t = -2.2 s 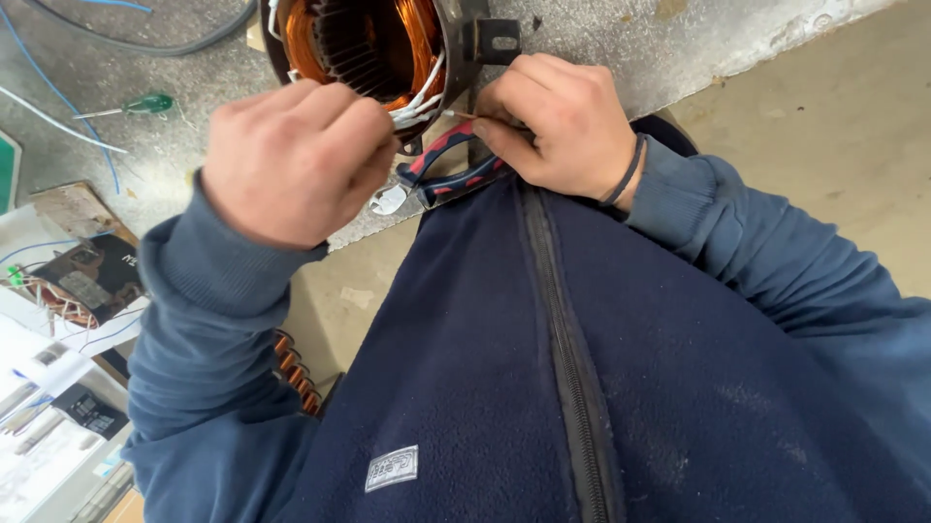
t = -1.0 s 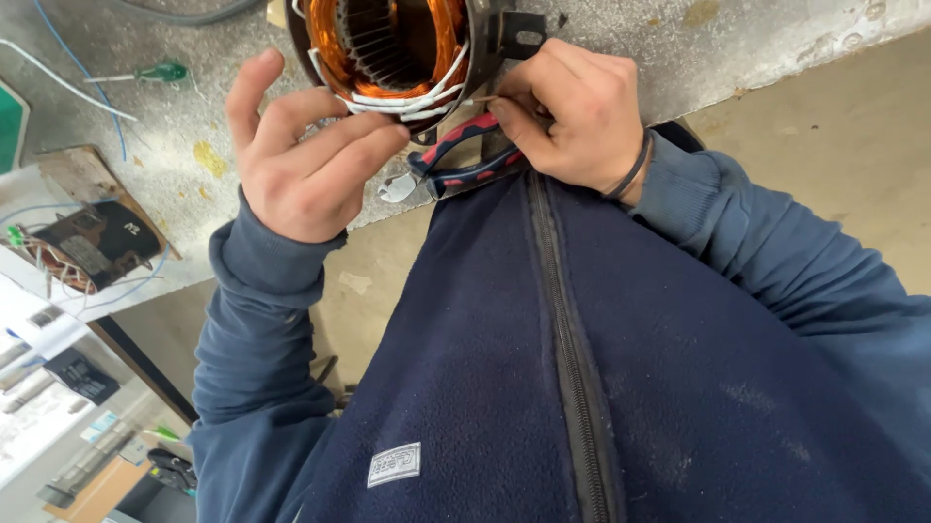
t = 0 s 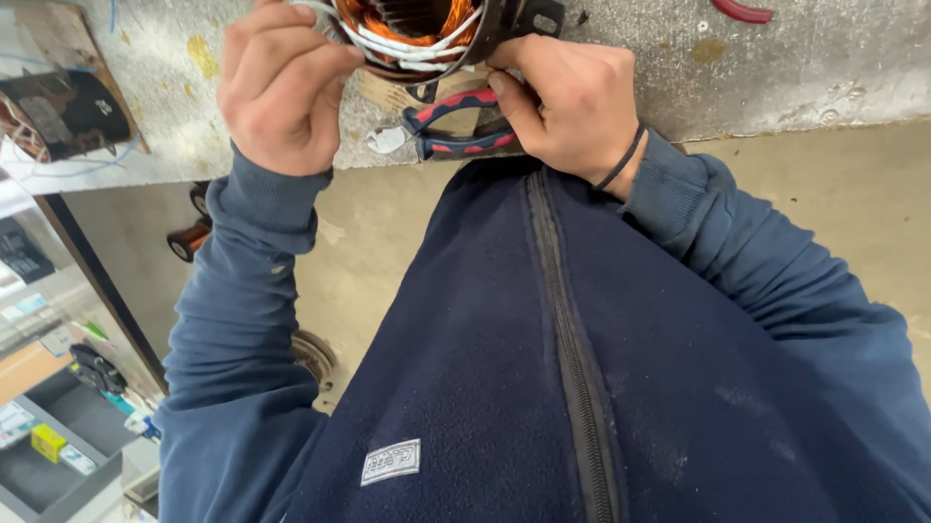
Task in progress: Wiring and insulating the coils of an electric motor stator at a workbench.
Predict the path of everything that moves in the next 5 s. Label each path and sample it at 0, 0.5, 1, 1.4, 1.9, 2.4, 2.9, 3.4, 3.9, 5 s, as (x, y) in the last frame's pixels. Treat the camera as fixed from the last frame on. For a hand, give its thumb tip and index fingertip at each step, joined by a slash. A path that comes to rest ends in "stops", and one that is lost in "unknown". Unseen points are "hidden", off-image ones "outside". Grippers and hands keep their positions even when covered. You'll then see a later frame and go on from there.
brown lead wire: (487, 68) (467, 55) (446, 40) outside (401, 40) hidden hidden hidden hidden hidden
bundle of white-sleeved leads: (410, 52) (386, 53) outside outside outside outside outside outside outside outside
left hand: (346, 69)/(350, 50) (358, 117)/(345, 77) outside outside (258, 15)/outside outside outside outside (282, 4)/outside (267, 3)/outside
right hand: (500, 74)/(500, 69) (492, 71)/(495, 56) (447, 49)/(453, 41) (459, 11)/outside (400, 68)/outside (398, 14)/outside outside (423, 6)/outside (358, 52)/(356, 0) (507, 38)/(517, 32)

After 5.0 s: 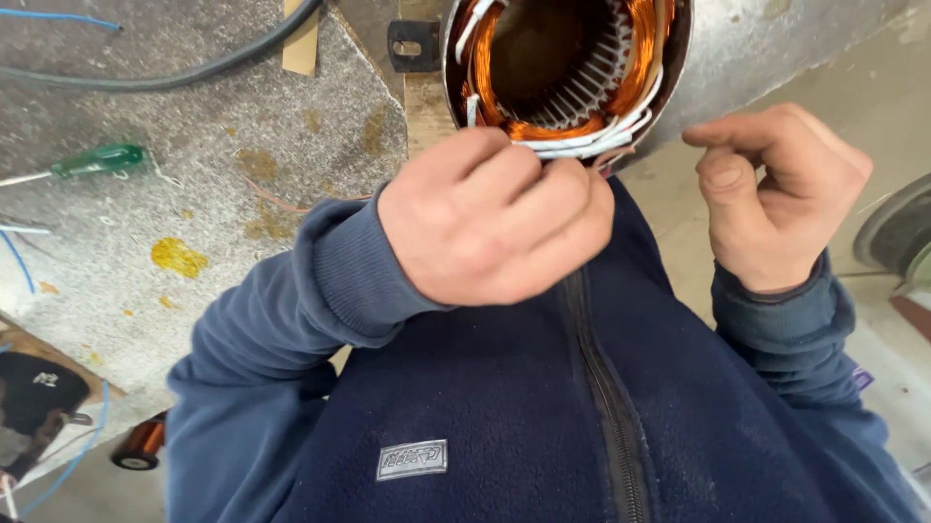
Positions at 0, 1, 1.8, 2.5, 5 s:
brown lead wire: hidden (649, 132) (670, 133) (661, 131) (704, 149)
bundle of white-sleeved leads: (575, 145) (642, 117) (639, 125) (660, 134) (626, 148)
left hand: (555, 194)/(574, 172) (639, 174)/(645, 162) (634, 197)/(620, 178) (636, 161)/(641, 160) (589, 165)/(615, 167)
right hand: (704, 157)/(696, 148) (642, 179)/(649, 167) (643, 169)/(642, 159) (659, 133)/(679, 127) (776, 147)/(754, 133)

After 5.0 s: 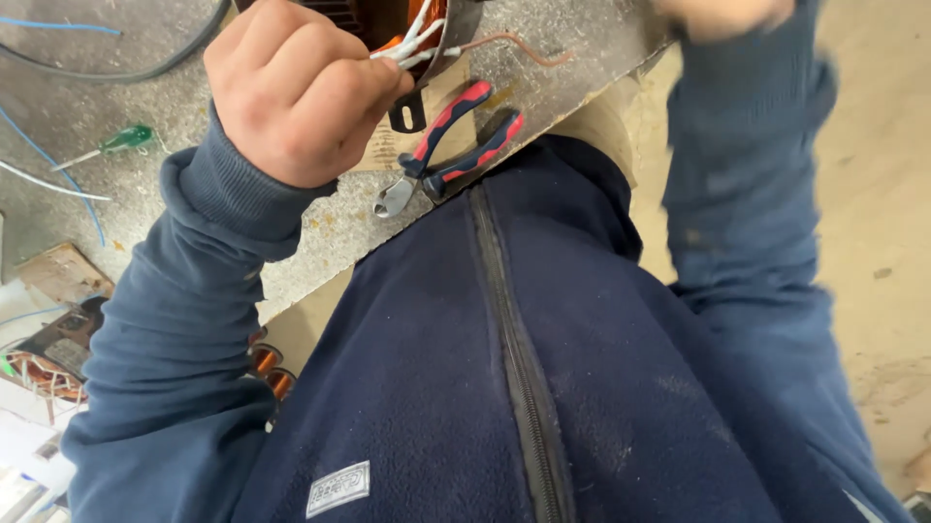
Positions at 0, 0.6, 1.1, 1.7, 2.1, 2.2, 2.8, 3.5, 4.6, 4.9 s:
flat metal blade: hidden (535, 172) (598, 131) (574, 104) (556, 114) (558, 122) (579, 73) (545, 37) (569, 92) (544, 152)
brown lead wire: (512, 39) (415, 125) (493, 140) stops
bundle of white-sleeved leads: (400, 54) (397, 61) (400, 70) stops
left hand: (378, 81)/(373, 76) (395, 72)/(388, 69) (398, 78)/(386, 75) (398, 78)/(397, 77) (396, 83)/(393, 80) (396, 84)/(394, 79) (395, 76)/(388, 80) (399, 80)/(392, 79) (405, 83)/(391, 86) (401, 92)/(393, 96)
right hand: (585, 17)/(581, 5) (509, 193)/(498, 188) (559, 155)/(559, 120) (547, 97)/(553, 72) (518, 99)/(529, 77) (513, 105)/(533, 85) (528, 70)/(524, 47) (503, 68)/(503, 51) (510, 77)/(523, 48) (509, 110)/(513, 97)

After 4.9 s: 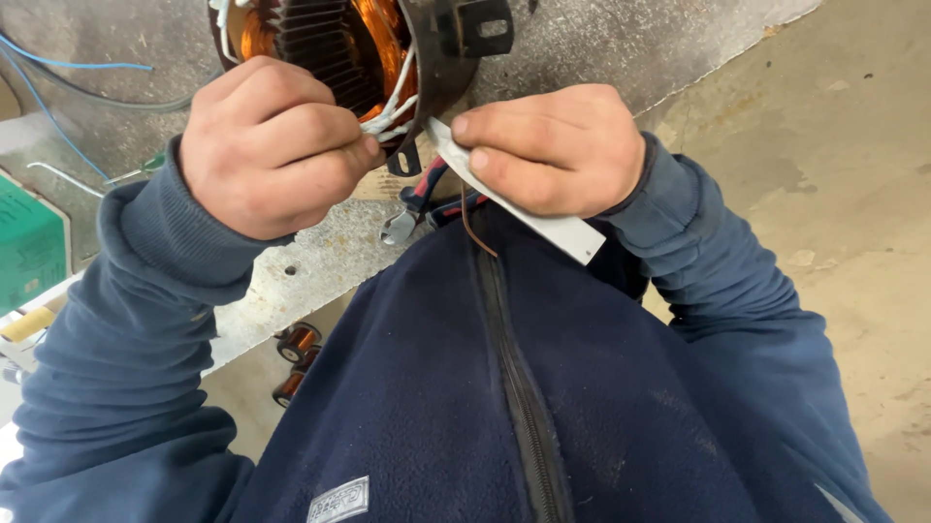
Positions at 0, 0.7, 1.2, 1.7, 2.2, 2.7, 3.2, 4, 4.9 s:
flat metal blade: (512, 200) (539, 96) (528, 145) (533, 109) (477, 48) (536, 48) (520, 149) (534, 108) (537, 110)
brown lead wire: (464, 200) (464, 200) (464, 200) (464, 200) (464, 200) (449, 200) (409, 212) (451, 190) (451, 190)
bundle of white-sleeved leads: (378, 123) (369, 120) (360, 124) (353, 127) (361, 113) (347, 122) (347, 122) (347, 122) (361, 122)
left hand: (372, 145)/(360, 153) (367, 138)/(356, 140) (353, 132)/(339, 157) (351, 137)/(323, 168) (350, 130)/(340, 144) (436, 196)/(461, 169) (421, 202)/(421, 186) (395, 175)/(415, 171) (349, 125)/(345, 146)
right hand: (479, 157)/(476, 152) (486, 123)/(490, 99) (506, 144)/(513, 116) (490, 105)/(493, 89) (488, 52)/(482, 76) (501, 77)/(494, 81) (480, 131)/(487, 120) (479, 108)/(493, 85) (489, 112)/(489, 86)

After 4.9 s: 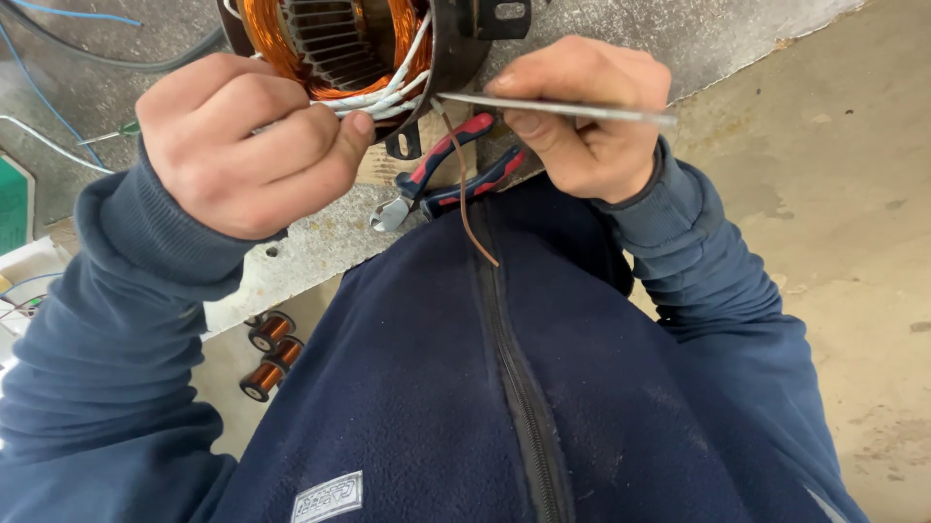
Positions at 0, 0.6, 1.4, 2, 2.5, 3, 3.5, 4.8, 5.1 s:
flat metal blade: (556, 109) (558, 132) (561, 115) (570, 66) (599, 6) hidden hidden hidden hidden
bundle of white-sleeved leads: (371, 102) (377, 111) (368, 105) (361, 99) (355, 94) (348, 99) (354, 98) (346, 114) (343, 119)
left hand: (357, 104)/(351, 126) (371, 119)/(335, 150) (342, 136)/(351, 115) (341, 136)/(337, 127) (337, 129)/(321, 128) (329, 133)/(322, 133) (320, 145)/(321, 140) (302, 160)/(301, 148) (306, 168)/(300, 158)
right hand: (505, 105)/(508, 78) (498, 110)/(507, 92) (502, 105)/(508, 88) (517, 89)/(518, 65) outside unknown

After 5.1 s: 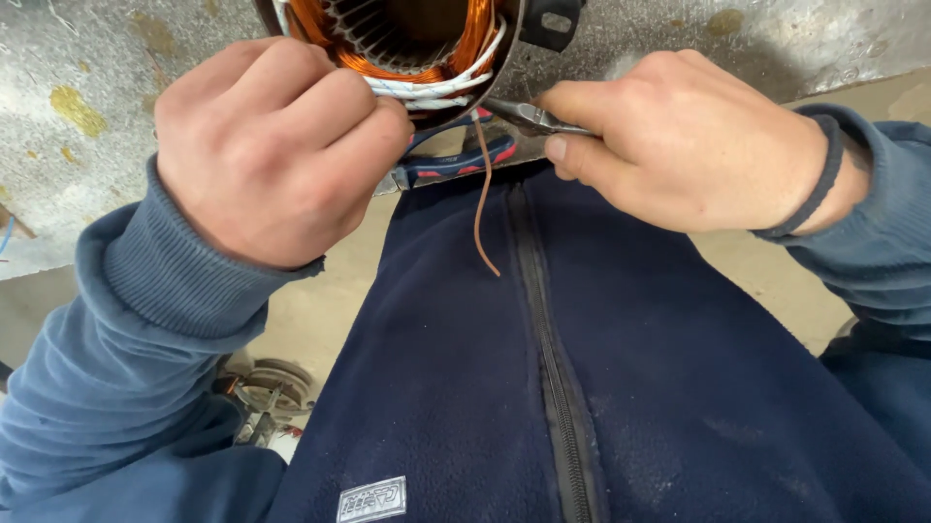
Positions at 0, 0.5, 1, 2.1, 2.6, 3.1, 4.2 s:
needle-nose pliers with red handles: (550, 123) (557, 171) (555, 132) (561, 117) (551, 134) (552, 134) (563, 141)
bundle of white-sleeved leads: (422, 92) (420, 92) (419, 90) (431, 97) (422, 97) (428, 99) (401, 105)
left hand: (356, 143)/(359, 131) (349, 148)/(346, 139) (347, 129)/(340, 142) (366, 146)/(346, 159) (375, 129)/(353, 148) (377, 133)/(358, 148) (396, 141)/(365, 128)
right hand: (555, 151)/(564, 135) (562, 195)/(564, 183) (552, 161)/(539, 130) (558, 146)/(562, 135) (560, 164)/(552, 147) (557, 162)/(561, 164) (569, 173)/(546, 147)

